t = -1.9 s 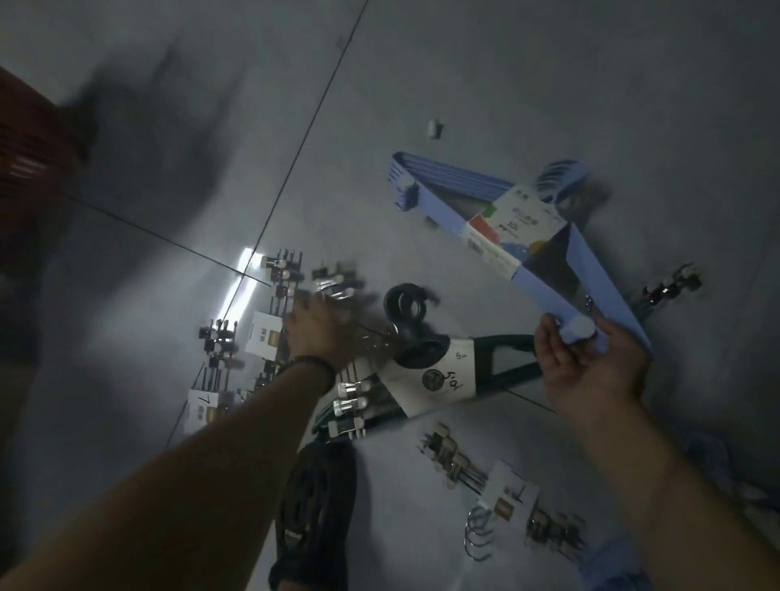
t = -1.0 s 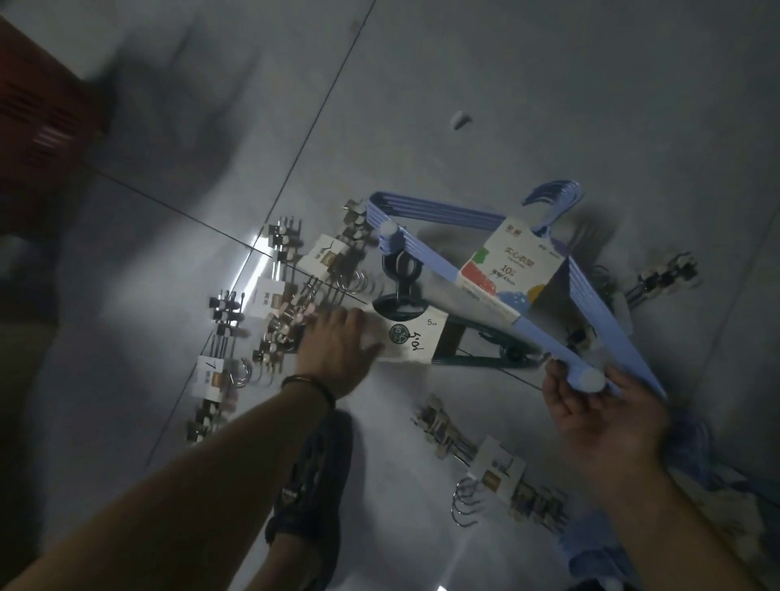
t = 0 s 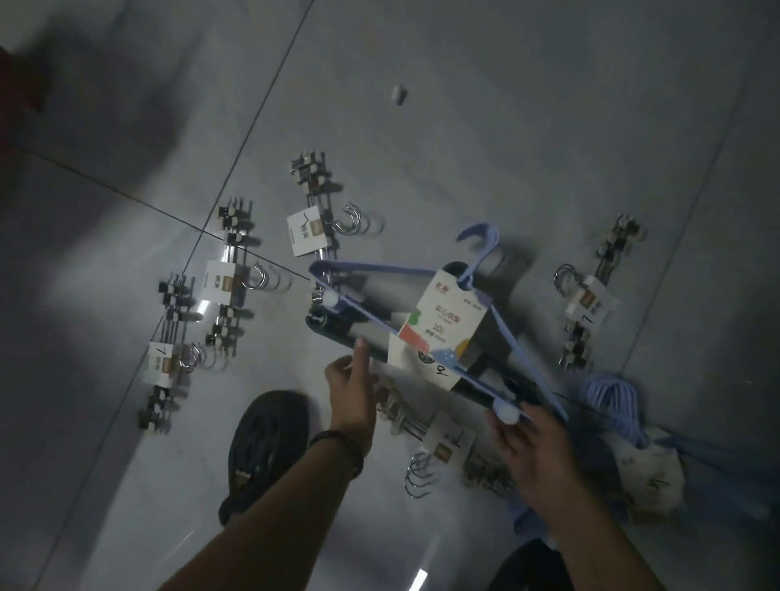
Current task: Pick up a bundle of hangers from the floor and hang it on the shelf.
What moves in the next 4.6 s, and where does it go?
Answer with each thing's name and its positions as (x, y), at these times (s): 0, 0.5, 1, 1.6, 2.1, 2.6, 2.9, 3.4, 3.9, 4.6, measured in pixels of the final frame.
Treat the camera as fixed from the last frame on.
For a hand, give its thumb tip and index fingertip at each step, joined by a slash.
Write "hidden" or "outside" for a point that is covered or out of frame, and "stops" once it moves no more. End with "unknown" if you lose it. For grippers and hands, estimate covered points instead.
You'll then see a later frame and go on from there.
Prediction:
blue plastic hanger bundle: (444, 322) (448, 328) (448, 345) (586, 424) hidden hidden hidden hidden hidden hidden
dark green hanger bundle: (424, 363) (419, 367) (442, 386) (527, 508) hidden hidden hidden hidden hidden hidden
left hand: (364, 343)/(360, 356) (405, 330)/(381, 343) (424, 320)/(417, 333) (617, 424)/(578, 420) unknown
right hand: (521, 410)/(502, 409) (488, 359)/(491, 345) (482, 395)/(481, 383) outside unknown

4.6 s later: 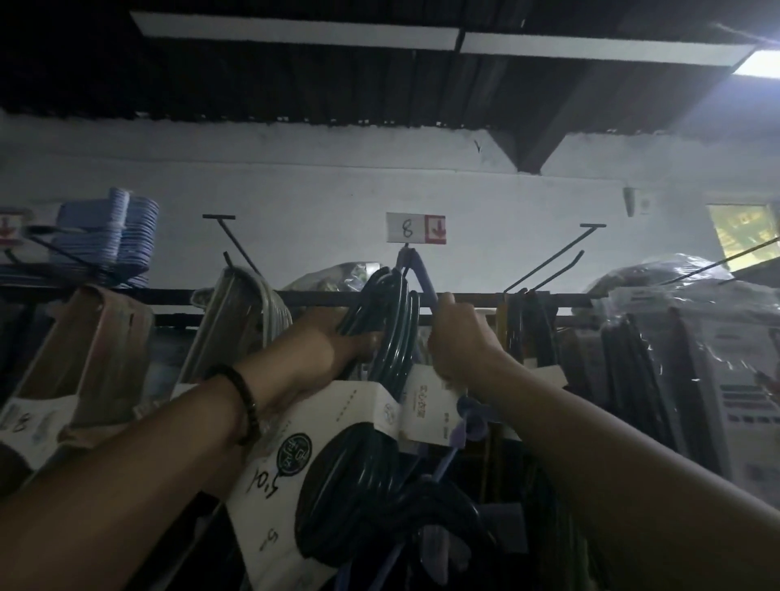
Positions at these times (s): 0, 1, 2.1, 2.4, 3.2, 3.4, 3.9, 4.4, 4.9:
blue plastic hanger bundle: (429, 408) (406, 389) stops
dark green hanger bundle: (319, 469) (516, 433) (558, 409) (537, 414) hidden hidden hidden hidden hidden
left hand: (380, 334)/(378, 346) (504, 281)/(487, 309) (586, 365)/(552, 316) (553, 389)/(543, 337) unknown
right hand: (438, 340)/(442, 315) (545, 330)/(553, 349) (574, 339)/(579, 340) (554, 345)/(559, 325) unknown

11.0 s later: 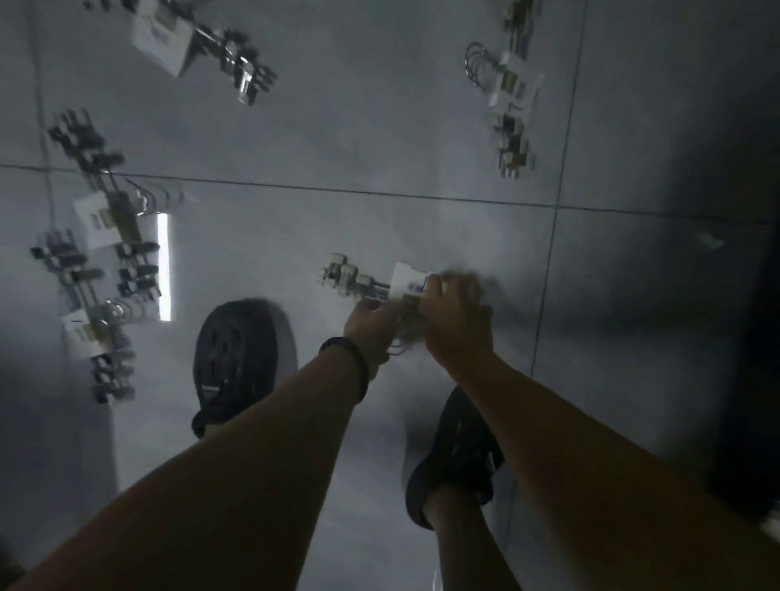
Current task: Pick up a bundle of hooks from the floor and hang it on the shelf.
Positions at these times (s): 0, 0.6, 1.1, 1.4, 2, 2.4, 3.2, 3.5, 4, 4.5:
metal clip hanger bundle: (411, 286) (424, 222) (416, 194) (429, 221) hidden hidden hidden hidden hidden hidden
metal clip hanger bundle: (514, 88) (514, 88) (501, 144) (449, 228) hidden hidden hidden hidden hidden hidden
left hand: (408, 308)/(398, 309) (395, 209)/(391, 191) (387, 196)/(389, 205) (405, 180)/(413, 216) unknown
right hand: (441, 312)/(442, 286) (496, 162)/(527, 133) (466, 196)/(472, 185) (421, 298)/(428, 271) unknown

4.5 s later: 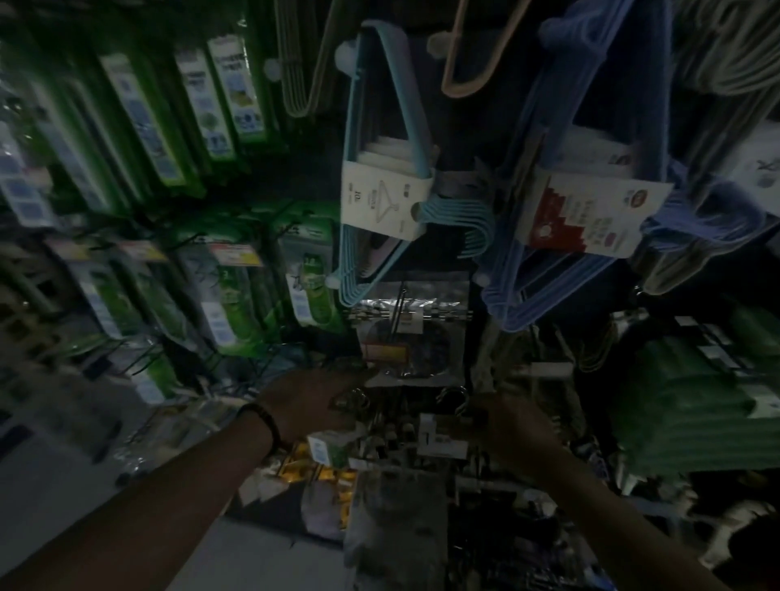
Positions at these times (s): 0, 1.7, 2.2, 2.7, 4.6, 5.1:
metal clip hanger bundle: (335, 441) (284, 373) (297, 373) (289, 379) hidden (393, 330)
metal clip hanger bundle: (442, 435) (390, 358) (391, 335) (391, 314) stops
left hand: (360, 420)/(375, 368) (307, 338)/(369, 321) (303, 357)/(366, 330) (323, 378)/(369, 324) (337, 341)/(365, 307) (340, 375)/(363, 325)
right hand: (444, 426)/(468, 430) (421, 367)/(431, 356) unknown

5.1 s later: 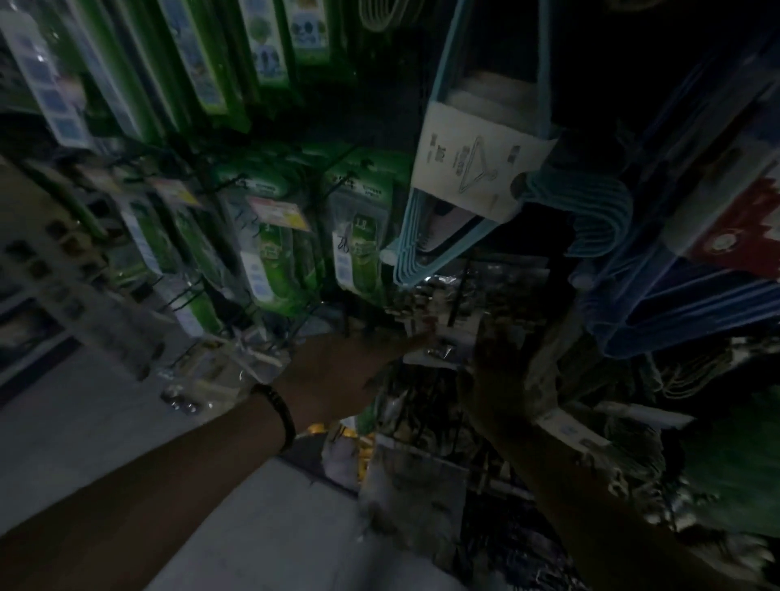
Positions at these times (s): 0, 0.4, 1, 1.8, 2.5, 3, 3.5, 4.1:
left hand: (384, 370)/(421, 321) outside outside outside outside outside outside outside

